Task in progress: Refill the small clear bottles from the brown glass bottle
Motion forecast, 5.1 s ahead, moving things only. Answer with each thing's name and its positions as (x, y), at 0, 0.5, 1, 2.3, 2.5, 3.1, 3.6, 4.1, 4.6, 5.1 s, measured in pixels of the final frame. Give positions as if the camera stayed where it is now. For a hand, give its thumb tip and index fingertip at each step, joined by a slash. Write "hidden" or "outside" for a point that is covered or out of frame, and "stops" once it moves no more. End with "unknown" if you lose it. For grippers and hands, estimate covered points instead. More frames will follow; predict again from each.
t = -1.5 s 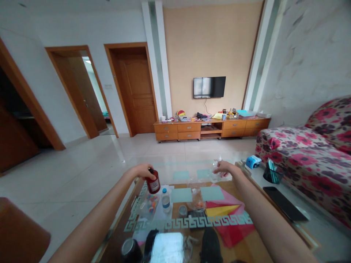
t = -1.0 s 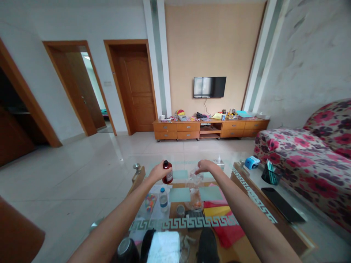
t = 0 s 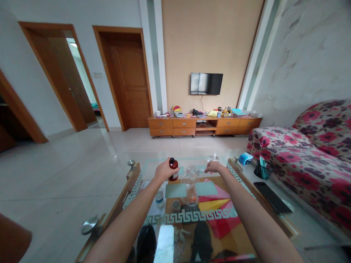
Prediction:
black bottle cap: (172, 160) (172, 160) (171, 160) (171, 162) (172, 161) (172, 161) (174, 150) (199, 163) (224, 175) hidden
clear plastic dropper: hidden hidden (210, 160) (203, 152) (213, 158) (209, 175) stops
right hand: (205, 173)/(208, 172) (212, 154)/(212, 153) (209, 160)/(210, 154) (206, 150)/(203, 148) (212, 152)/(211, 150) (188, 154)/(188, 152) (175, 154)/(174, 150) (215, 157)/(219, 156) (212, 162)/(216, 160) (200, 173)/(200, 161)

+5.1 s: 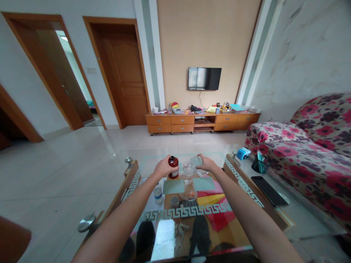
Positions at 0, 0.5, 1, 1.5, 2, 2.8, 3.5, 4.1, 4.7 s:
brown glass bottle: (173, 167) (173, 166) (174, 165) (176, 164) (178, 164) stops
small clear glass container: (196, 162) (194, 146) (186, 144) (184, 151) stops
right hand: (197, 168)/(198, 156) (194, 152)/(197, 140) (186, 150)/(188, 139) (187, 157)/(185, 144) (190, 158)/(185, 147) stops

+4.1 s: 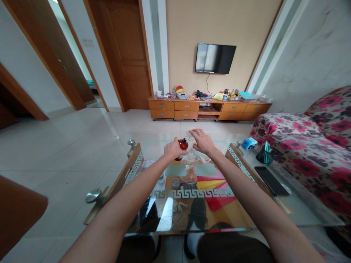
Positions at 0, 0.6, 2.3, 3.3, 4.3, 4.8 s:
brown glass bottle: (182, 148) (182, 148) hidden (181, 148) (174, 151) (174, 150)
small clear glass container: (191, 137) (190, 136) (189, 134) (185, 133) (173, 134) (172, 134)
right hand: (196, 144)/(189, 132) (196, 143)/(188, 132) (194, 140)/(184, 132) (194, 140)/(181, 135) (182, 141)/(169, 139) (180, 142)/(168, 141)

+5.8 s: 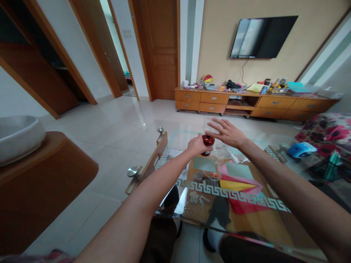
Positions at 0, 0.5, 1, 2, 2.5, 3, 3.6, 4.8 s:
small clear glass container: (220, 154) (220, 154) (220, 154) (222, 151) (220, 148) (220, 134) (217, 133) (215, 132)
small clear glass container: (210, 126) (214, 125) (246, 140) (252, 146) stops
right hand: (217, 135)/(205, 134) (221, 135)/(211, 127) (241, 142)/(254, 140) (223, 153)/(228, 142) (219, 151)/(229, 142) (224, 142)/(228, 126) (225, 141)/(221, 126) (224, 138)/(217, 124)

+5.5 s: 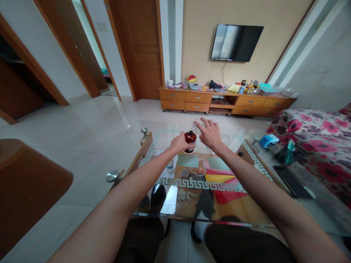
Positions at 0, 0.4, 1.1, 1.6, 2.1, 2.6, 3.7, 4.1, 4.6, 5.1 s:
left hand: (195, 147)/(186, 137) (195, 147)/(186, 138) (195, 149)/(186, 138) (194, 128)/(189, 118) (198, 131)/(194, 120) (199, 128)/(193, 121) (196, 129)/(193, 121) (194, 129)/(192, 121) stops
right hand: (204, 134)/(195, 121) (203, 133)/(195, 122) (202, 133)/(194, 122) (201, 133)/(193, 122) (201, 133)/(192, 120) (204, 126)/(209, 115) (201, 120)/(199, 118) (198, 120)/(198, 117) (194, 122)/(195, 117) (194, 123)/(195, 116)

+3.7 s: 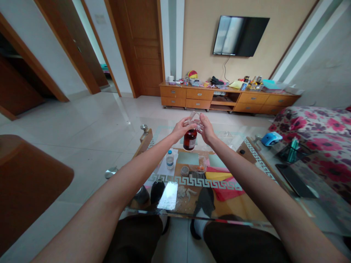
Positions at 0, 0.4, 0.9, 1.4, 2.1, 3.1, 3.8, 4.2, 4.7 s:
right hand: (202, 116)/(200, 115) (199, 116)/(199, 113) (195, 118)/(196, 113) (195, 119)/(196, 112) (196, 120)/(197, 113) stops

